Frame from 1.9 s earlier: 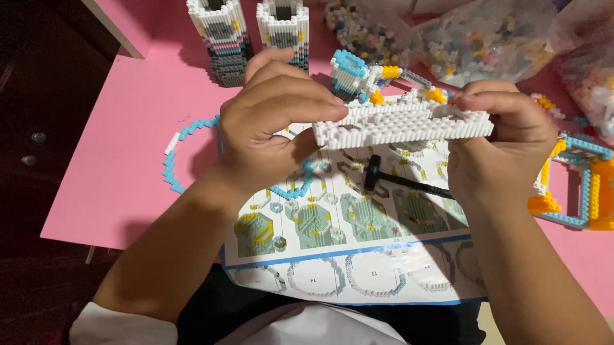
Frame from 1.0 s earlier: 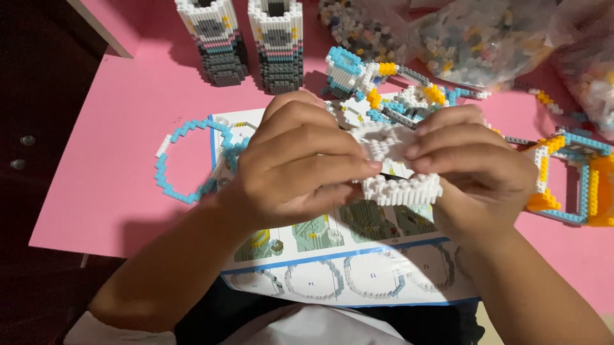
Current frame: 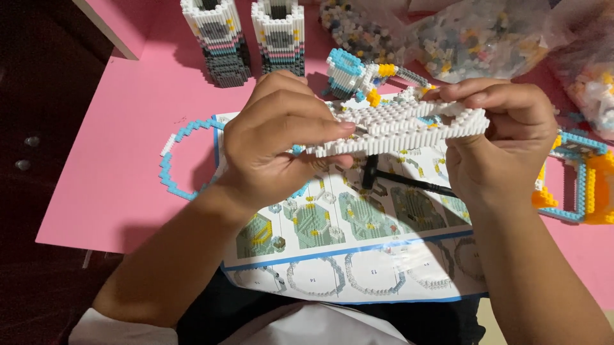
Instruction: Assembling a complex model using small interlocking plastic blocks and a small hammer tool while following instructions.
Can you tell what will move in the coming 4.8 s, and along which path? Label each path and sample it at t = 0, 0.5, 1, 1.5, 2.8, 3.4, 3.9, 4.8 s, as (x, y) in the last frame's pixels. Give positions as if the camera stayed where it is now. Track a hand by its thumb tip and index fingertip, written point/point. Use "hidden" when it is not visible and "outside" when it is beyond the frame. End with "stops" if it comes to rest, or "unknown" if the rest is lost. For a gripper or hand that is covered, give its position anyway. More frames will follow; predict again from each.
white block plate with two holes: (398, 129) (388, 152) (381, 108) (387, 126) (372, 129) (381, 138) (388, 140) (418, 163)
left hand: (355, 160)/(346, 132) (374, 191)/(371, 156) (348, 127)/(353, 77) (353, 135)/(376, 125) (364, 149)/(340, 156) (369, 160)/(357, 155) (326, 129)/(365, 160) (351, 182)/(418, 186)
right hand: (455, 126)/(478, 106) (410, 172)/(420, 152) (422, 147)/(485, 83) (424, 131)/(422, 130) (402, 151)/(396, 145) (395, 165)/(406, 159) (411, 163)/(451, 181) (431, 133)/(386, 166)

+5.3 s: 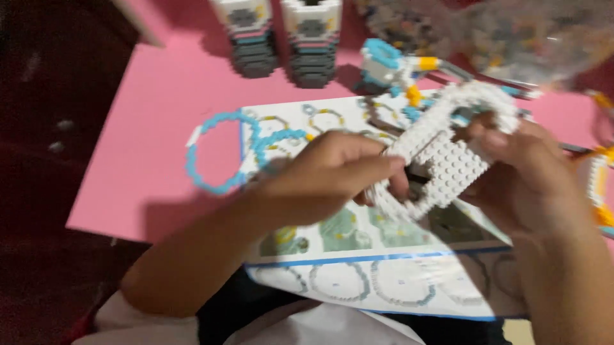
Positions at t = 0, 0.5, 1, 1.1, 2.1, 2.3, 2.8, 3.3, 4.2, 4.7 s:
white block plate with two holes: (443, 151) (362, 235) (358, 222) (361, 222) (387, 191) (375, 197) (367, 204) (357, 192) (349, 185) (341, 183)
blue block ring with yellow segments: (288, 153) (288, 153) (288, 153) (288, 153) (288, 153) (288, 153) (288, 153) (273, 151) (388, 166) (356, 174)
blue block ring with white segments: (223, 151) (223, 151) (223, 151) (223, 151) (198, 147) (202, 148) stops
small black hammer: hidden (402, 180) (475, 189) stops
left hand: (400, 161)/(404, 194) (329, 226)/(307, 225) (252, 185)/(222, 123) (248, 187)/(210, 116) (224, 166)/(173, 117) (225, 168)/(184, 121) (248, 180)/(272, 161) (235, 169)/(243, 166) (338, 223)/(330, 163) (319, 215)/(298, 153)
right hand: (484, 139)/(471, 138) (401, 201)/(421, 192) (375, 257)/(363, 186) (376, 250)/(362, 182) (405, 225)/(388, 160) (402, 227)/(380, 166) (407, 217)/(365, 185) (390, 211)/(364, 175) (410, 161)/(435, 181) (370, 209)/(388, 120)

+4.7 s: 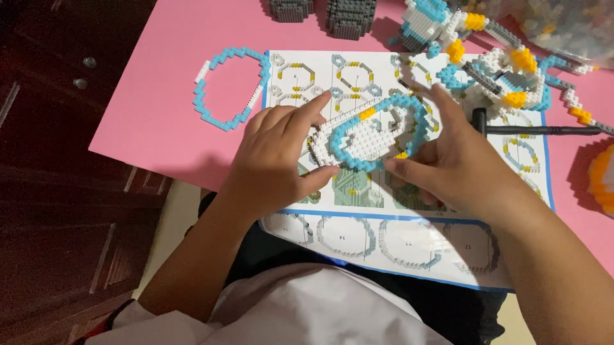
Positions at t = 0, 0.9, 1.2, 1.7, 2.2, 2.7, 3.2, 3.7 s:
white block plate with two holes: (365, 137) (363, 158) stops
blue block ring with yellow segments: (380, 133) (386, 161) (390, 151) (368, 152) (387, 111) (390, 99) stops
blue block ring with white segments: (231, 87) (231, 87) (231, 87) (231, 87) (231, 87) (267, 88) (426, 85) (372, 166)
left hand: (336, 170)/(325, 100) (328, 177)/(335, 108) (328, 177)/(335, 105) (332, 181)/(335, 103) (253, 125)/(194, 46) (280, 138)/(212, 63) (338, 180)/(320, 99) (320, 188)/(336, 122)
right hand: (390, 168)/(422, 78) (423, 203)/(409, 127) (428, 190)/(418, 114) (396, 192)/(387, 115) (405, 151)/(414, 87) (411, 131)/(416, 89) (461, 105)/(444, 96) (391, 145)/(379, 128)

